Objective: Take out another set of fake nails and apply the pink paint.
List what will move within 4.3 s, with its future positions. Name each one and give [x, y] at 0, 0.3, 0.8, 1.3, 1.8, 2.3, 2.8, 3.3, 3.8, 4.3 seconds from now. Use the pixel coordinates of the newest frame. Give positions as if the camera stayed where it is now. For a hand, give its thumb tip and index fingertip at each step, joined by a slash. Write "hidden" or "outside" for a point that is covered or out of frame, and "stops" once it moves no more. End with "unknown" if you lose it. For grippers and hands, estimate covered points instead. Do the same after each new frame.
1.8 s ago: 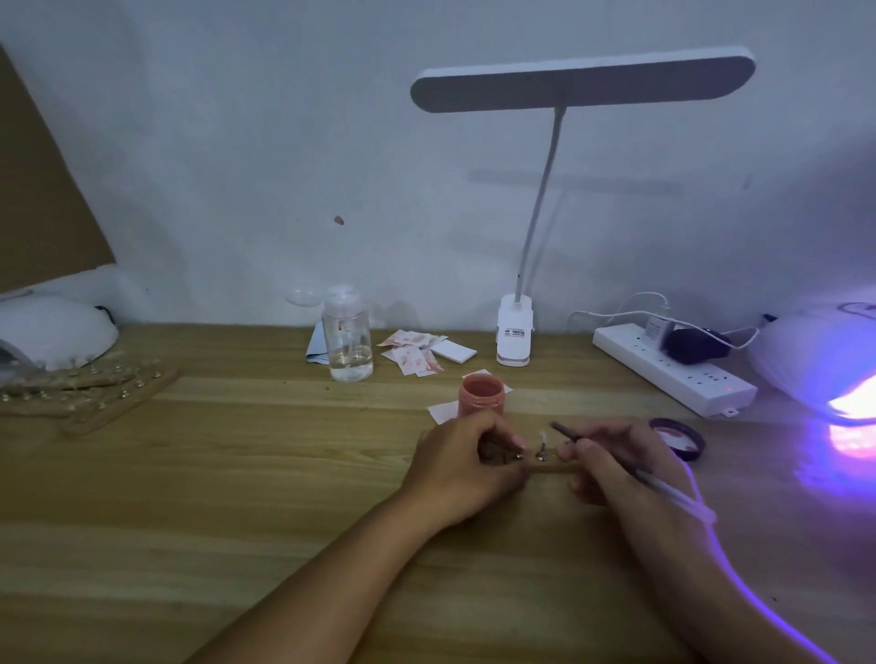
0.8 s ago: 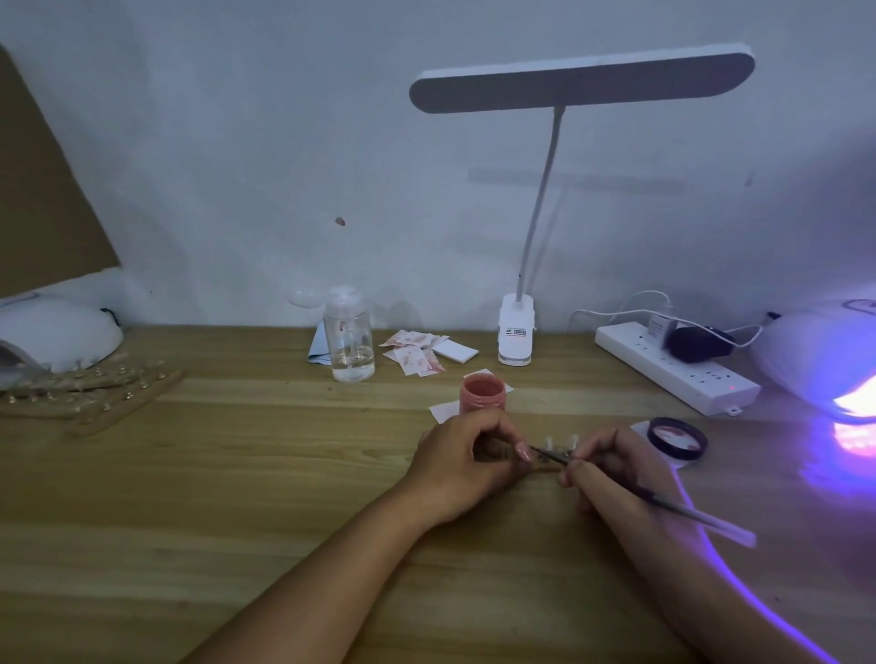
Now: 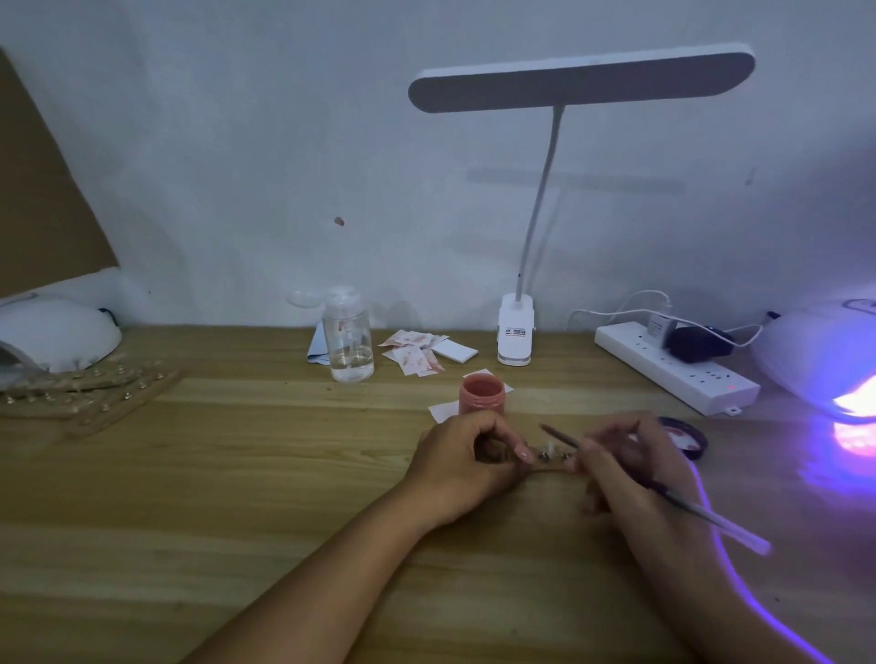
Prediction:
thin nail brush: [656, 487] [595, 489] [584, 486] [568, 508] [558, 502] [534, 343] [544, 365] [580, 470] [594, 469] [581, 477]
clear nail holder strip: [550, 463] [550, 460] [549, 463] [531, 454] [524, 451] stops
fake nail on metal peg: [547, 450] [547, 452] [546, 458] [527, 493] [521, 474] [470, 443] [472, 451] [474, 460] stops
fake nail on metal peg: [569, 453] hidden hidden hidden hidden [545, 437] [545, 437] hidden hidden hidden
left hand: [532, 464]/[527, 459] [536, 464]/[523, 446] [534, 469]/[527, 437] [516, 446]/[513, 412] [521, 499]/[523, 491] [475, 449]/[478, 447] [478, 460]/[477, 457] [479, 471]/[474, 468] stops
right hand: [581, 443]/[585, 439] [547, 488]/[550, 445] [554, 482]/[555, 449] [540, 499]/[542, 468] [518, 501]/[542, 470] [508, 352]/[508, 372] [515, 360]/[512, 365] [502, 458]/[511, 463] [516, 453]/[526, 465] [505, 467]/[515, 469]

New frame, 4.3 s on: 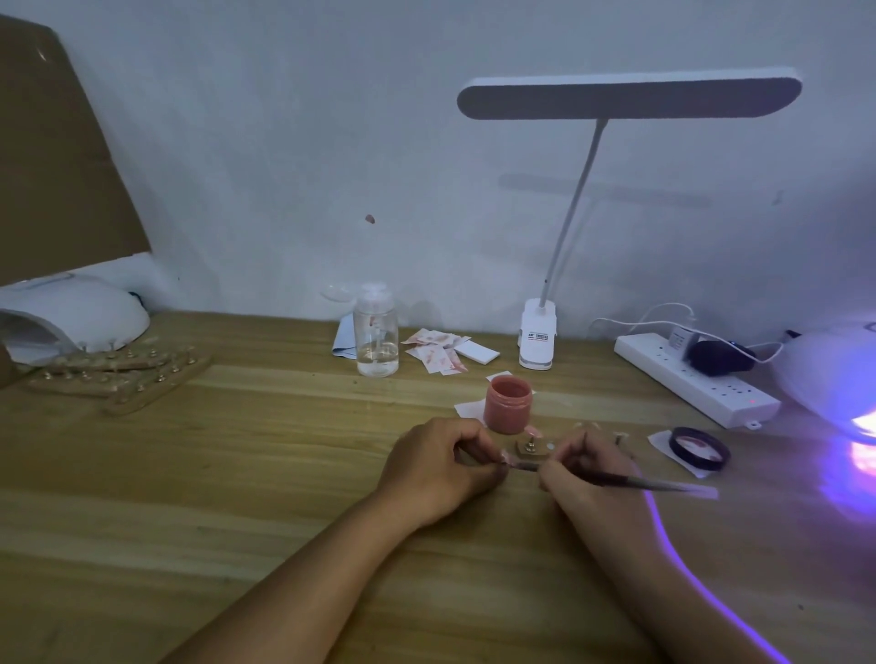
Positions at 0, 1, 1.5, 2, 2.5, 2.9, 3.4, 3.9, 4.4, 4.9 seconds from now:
right hand: [536, 467]/[546, 468] [545, 453]/[559, 469] [540, 452]/[551, 464] [541, 456]/[557, 474] [537, 443]/[550, 460] [535, 449]/[546, 468] [540, 447]/[550, 461] [536, 467]/[552, 474] [539, 462]/[551, 469] [534, 459]/[546, 466]

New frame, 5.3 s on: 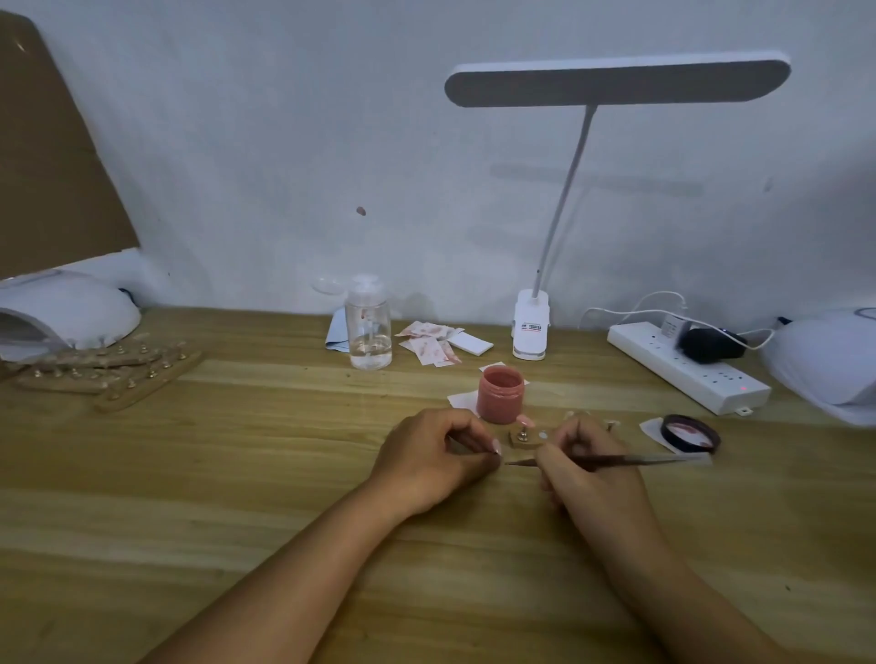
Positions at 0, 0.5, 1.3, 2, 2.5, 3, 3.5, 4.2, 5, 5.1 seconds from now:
thin nail brush: [608, 460] [575, 469] [585, 462] [595, 458] [587, 462] [665, 447] [644, 460] [648, 448] [646, 440] [646, 440]
fake nail on metal peg: [495, 446] [507, 438] [529, 437] [547, 436] [543, 435] stops
left hand: [501, 458]/[499, 454] [509, 448]/[499, 432] [534, 462]/[516, 432] [526, 449]/[517, 433] [518, 454]/[520, 443] [515, 460]/[522, 447] [524, 463]/[530, 449] stops
right hand: [533, 446]/[547, 457] [518, 454]/[529, 417] [525, 435]/[544, 404] [546, 440]/[556, 406] [548, 458]/[548, 420] [579, 408]/[578, 417] [557, 431]/[572, 449] [568, 413]/[578, 446] [575, 401]/[579, 439] [576, 399]/[581, 437]

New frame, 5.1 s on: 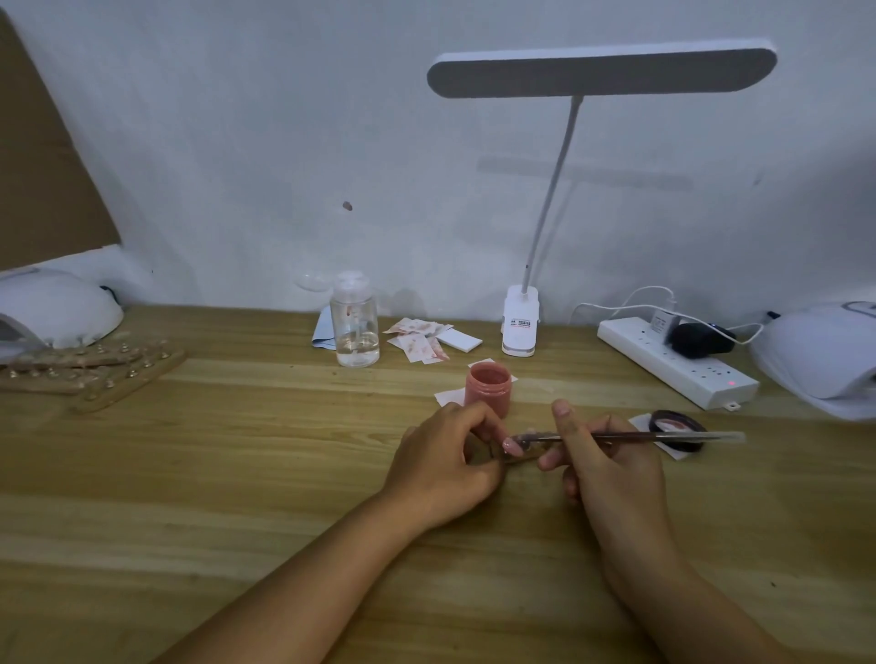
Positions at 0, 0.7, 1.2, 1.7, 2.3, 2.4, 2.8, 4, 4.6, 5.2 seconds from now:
thin nail brush: [632, 437] [628, 436] [629, 436] [686, 442] [589, 469] [587, 470] [581, 479] [585, 370] [551, 355] [568, 458]
clear nail holder strip: [537, 450] [535, 451] [534, 452] [544, 448] [534, 444] [533, 444] [520, 436] [508, 432] stops
fake nail on metal peg: [527, 438] [525, 439] [525, 439] [527, 437] [519, 433] [519, 433] [502, 420] stops
fake nail on metal peg: hidden hidden hidden [548, 437] [544, 434] [543, 434] [538, 439] [462, 429] [463, 433] [470, 437]
left hand: [507, 463]/[513, 447] [506, 465]/[518, 446] [510, 464]/[517, 446] [504, 463]/[519, 450] [500, 449]/[501, 429] [501, 449]/[499, 428] [481, 430]/[481, 410] [457, 441]/[460, 437] [464, 442]/[465, 437] [474, 444]/[477, 436]
right hand: [562, 396]/[567, 434] [555, 397]/[558, 435] [557, 398]/[563, 435] [611, 380]/[605, 415] [540, 455]/[546, 426] [545, 454]/[547, 427] [529, 457]/[540, 426] [546, 356]/[526, 355] [523, 342]/[524, 354] [507, 439]/[518, 451]

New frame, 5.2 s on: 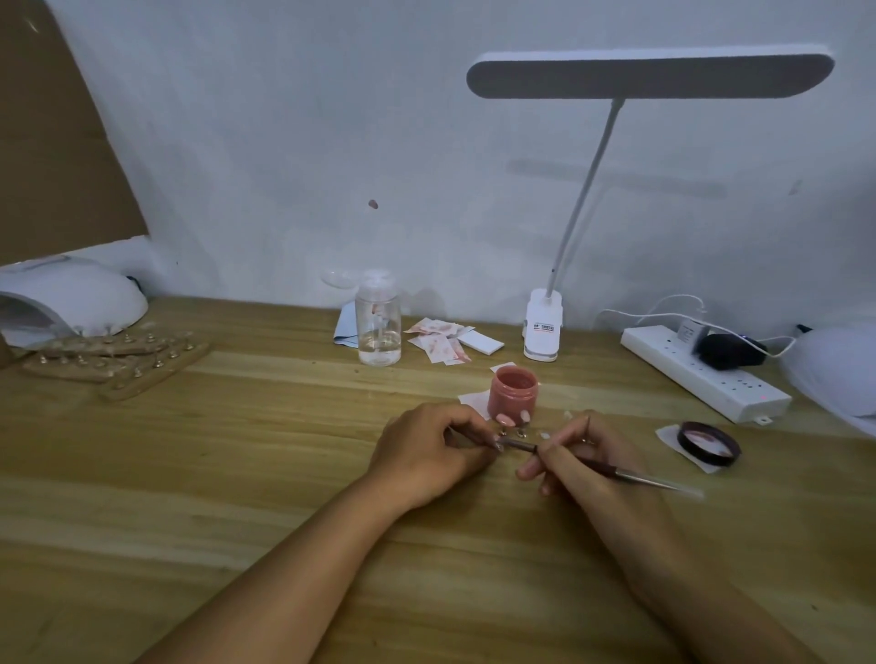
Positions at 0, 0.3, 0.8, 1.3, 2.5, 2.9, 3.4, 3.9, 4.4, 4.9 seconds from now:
right hand: [538, 445]/[548, 457] [540, 444]/[550, 454] [528, 461]/[536, 450] [526, 466]/[530, 453] [540, 464]/[540, 456] [541, 459]/[544, 453] [541, 455]/[542, 448] [527, 462]/[528, 451] [530, 464]/[527, 453] [543, 459]/[543, 454]

